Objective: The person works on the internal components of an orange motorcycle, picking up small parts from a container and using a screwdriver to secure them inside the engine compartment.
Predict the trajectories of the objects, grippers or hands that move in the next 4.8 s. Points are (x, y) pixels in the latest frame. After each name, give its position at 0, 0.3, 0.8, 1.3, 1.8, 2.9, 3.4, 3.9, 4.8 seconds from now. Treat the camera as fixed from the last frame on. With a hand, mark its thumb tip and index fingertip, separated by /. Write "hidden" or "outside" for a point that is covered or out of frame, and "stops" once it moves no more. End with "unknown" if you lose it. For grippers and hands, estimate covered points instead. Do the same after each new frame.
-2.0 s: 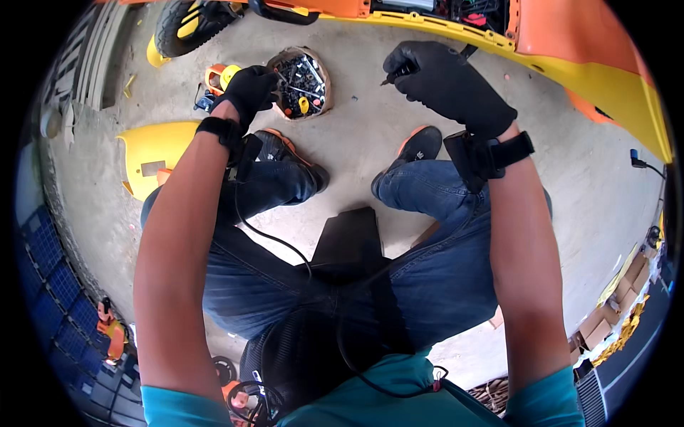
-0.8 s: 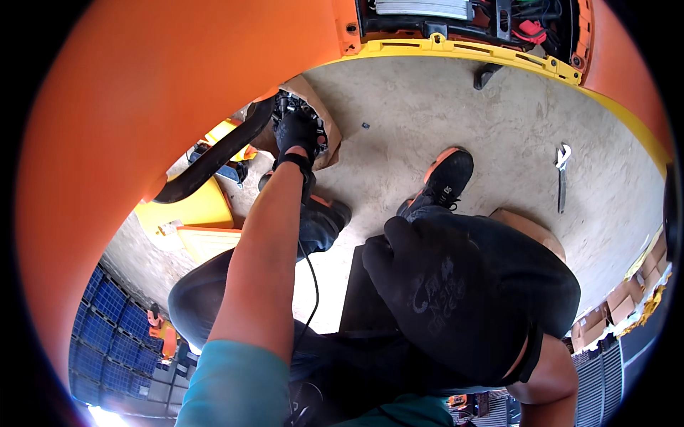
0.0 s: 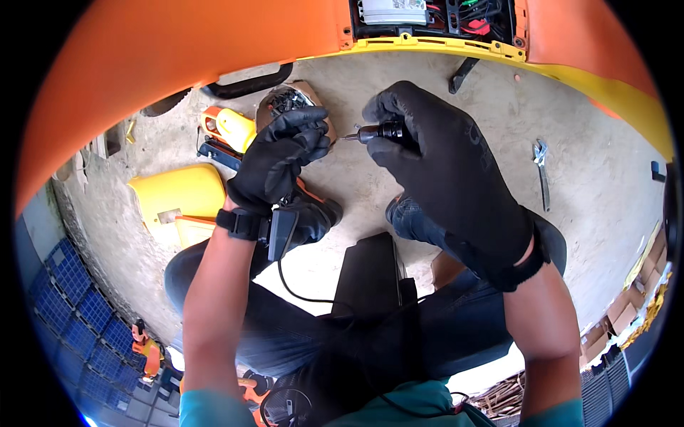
short black screwdriver: (378, 132) (352, 171) (377, 155) hidden hidden (329, 218) (332, 221) (339, 204) (349, 223)
small metal screw: hidden hidden hidden hidden hidden (293, 218) (297, 205) (308, 191) hidden
left hand: (308, 146)/(319, 114) (288, 193)/(301, 165) (291, 148)/(293, 146) (318, 139)/(311, 131) (312, 129)/(309, 133) (270, 231)/(284, 208) (278, 215)/(298, 203) (294, 198)/(308, 189) (326, 229)/(329, 221)
right hand: (383, 142)/(386, 119) (362, 184)/(357, 141) (382, 160)/(382, 143) (385, 184)/(379, 168) (375, 180)/(368, 160) (343, 242)/(329, 198) (340, 236)/(333, 208) (347, 220)/(338, 193) (347, 231)/(345, 211)

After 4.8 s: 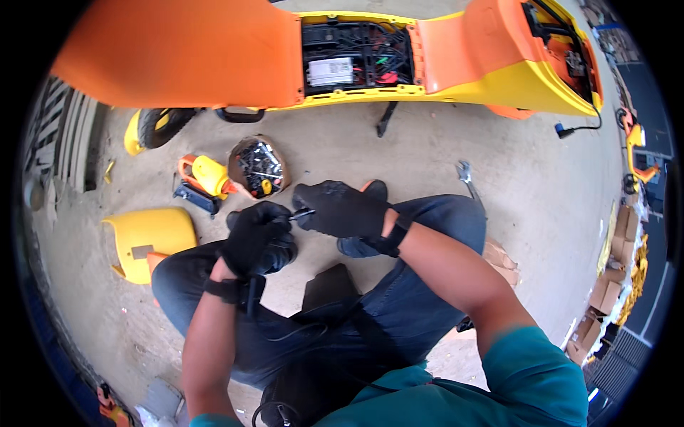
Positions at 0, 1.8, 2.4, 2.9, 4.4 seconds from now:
left hand: (287, 224)/(288, 218) (287, 234)/(289, 231) (287, 235)/(294, 230) (284, 232)/(290, 230) (247, 200)/(251, 203)
right hand: (303, 220)/(300, 205) (311, 221)/(305, 215) (305, 229)/(303, 220) (296, 228)/(297, 223) (292, 191)/(295, 190)

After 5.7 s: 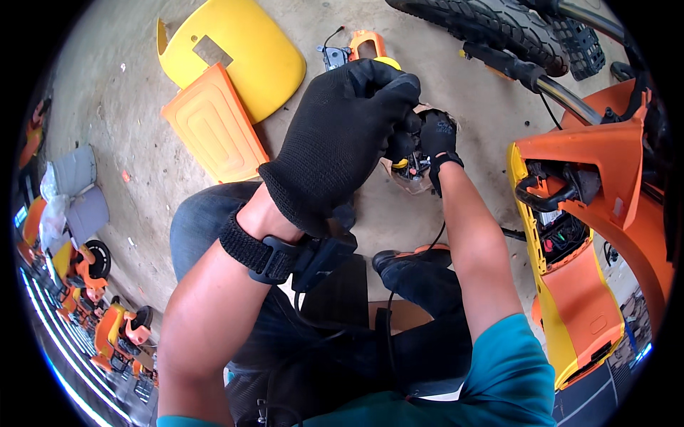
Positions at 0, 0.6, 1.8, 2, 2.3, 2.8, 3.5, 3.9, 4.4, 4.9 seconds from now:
short black screwdriver: hidden hidden (506, 241) (515, 276) (523, 289) (516, 295) (514, 297) (512, 300) (494, 294) (513, 287)
small metal screw: hidden hidden (490, 234) (505, 269) (503, 271) (502, 273) (499, 277) (493, 281) hidden hidden
left hand: (408, 94)/(413, 95) (411, 103)/(410, 107) (489, 232)/(493, 229) (510, 265)/(510, 262) (507, 285)/(514, 274) (505, 288)/(506, 276) (495, 279)/(495, 270) (491, 281)/(492, 275) (491, 275)/(485, 274) (505, 265)/(510, 256)
right hand: (422, 120)/(423, 115) (412, 132)/(411, 121) (522, 249)/(512, 236) (525, 287)/(522, 272) (522, 294)/(522, 280) (510, 298)/(509, 281) (505, 304)/(512, 287) (505, 306)/(506, 294) (482, 301)/(491, 289) (506, 294)/(514, 277)

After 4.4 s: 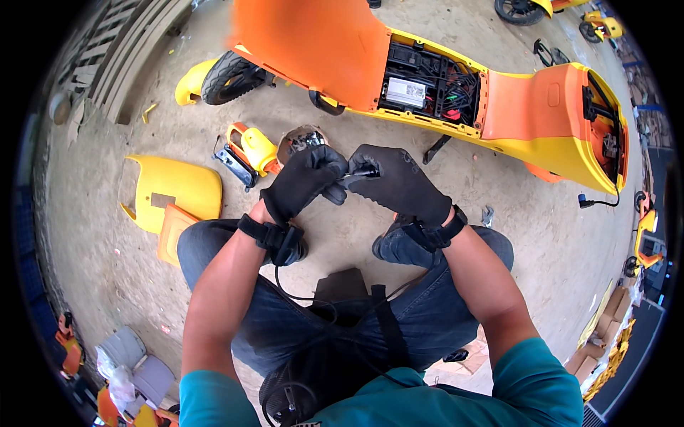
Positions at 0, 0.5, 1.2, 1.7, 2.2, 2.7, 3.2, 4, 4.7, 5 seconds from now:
short black screwdriver: (361, 173) (366, 154) (370, 151) (373, 148) (369, 148) (370, 149) (365, 158) stops
left hand: (339, 165)/(345, 170) (324, 149)/(338, 143) (322, 150)/(335, 146) (328, 152)/(342, 140) (326, 148)/(338, 144) (331, 149)/(338, 148) (326, 141)/(333, 153) (337, 138)/(344, 151) (335, 144)/(343, 154) (339, 143)/(348, 152)
right hand: (355, 185)/(357, 173) (362, 162)/(358, 149) (364, 159)/(363, 144) (367, 156)/(366, 143) (366, 156)/(364, 141) (362, 157)/(365, 142) (357, 160)/(363, 151) (356, 155)/(349, 130) (360, 164)/(349, 134) (361, 162)/(350, 135)

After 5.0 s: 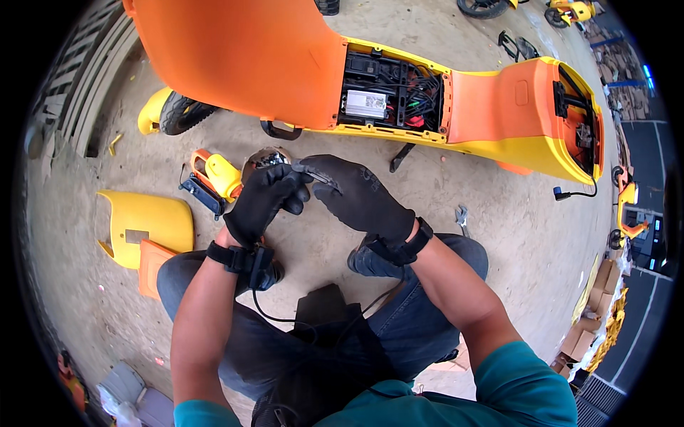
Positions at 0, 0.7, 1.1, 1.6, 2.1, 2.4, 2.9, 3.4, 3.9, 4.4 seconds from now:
left hand: (296, 173)/(307, 181) (297, 174)/(307, 180) (280, 154)/(287, 154) (276, 136)/(247, 125) (270, 142)/(247, 131) (267, 144)/(245, 133) (267, 144)/(246, 133) (263, 142)/(244, 131) (264, 143)/(247, 131) (267, 144)/(250, 132)
right hand: (320, 190)/(307, 163) (319, 184)/(305, 164) (351, 155)/(342, 143) (385, 124)/(379, 122) (387, 123)/(378, 123) (381, 118)/(376, 119) (374, 117)/(379, 114) (382, 117)/(378, 112) (390, 116)/(382, 111) (388, 120)/(384, 113)

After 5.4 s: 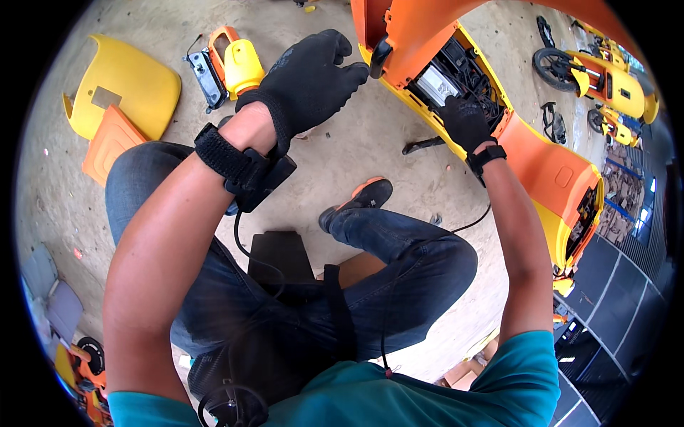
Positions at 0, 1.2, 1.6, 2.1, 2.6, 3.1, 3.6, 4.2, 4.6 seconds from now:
left hand: (356, 71)/(339, 55) (354, 106)/(337, 95) (354, 108)/(338, 101) stops

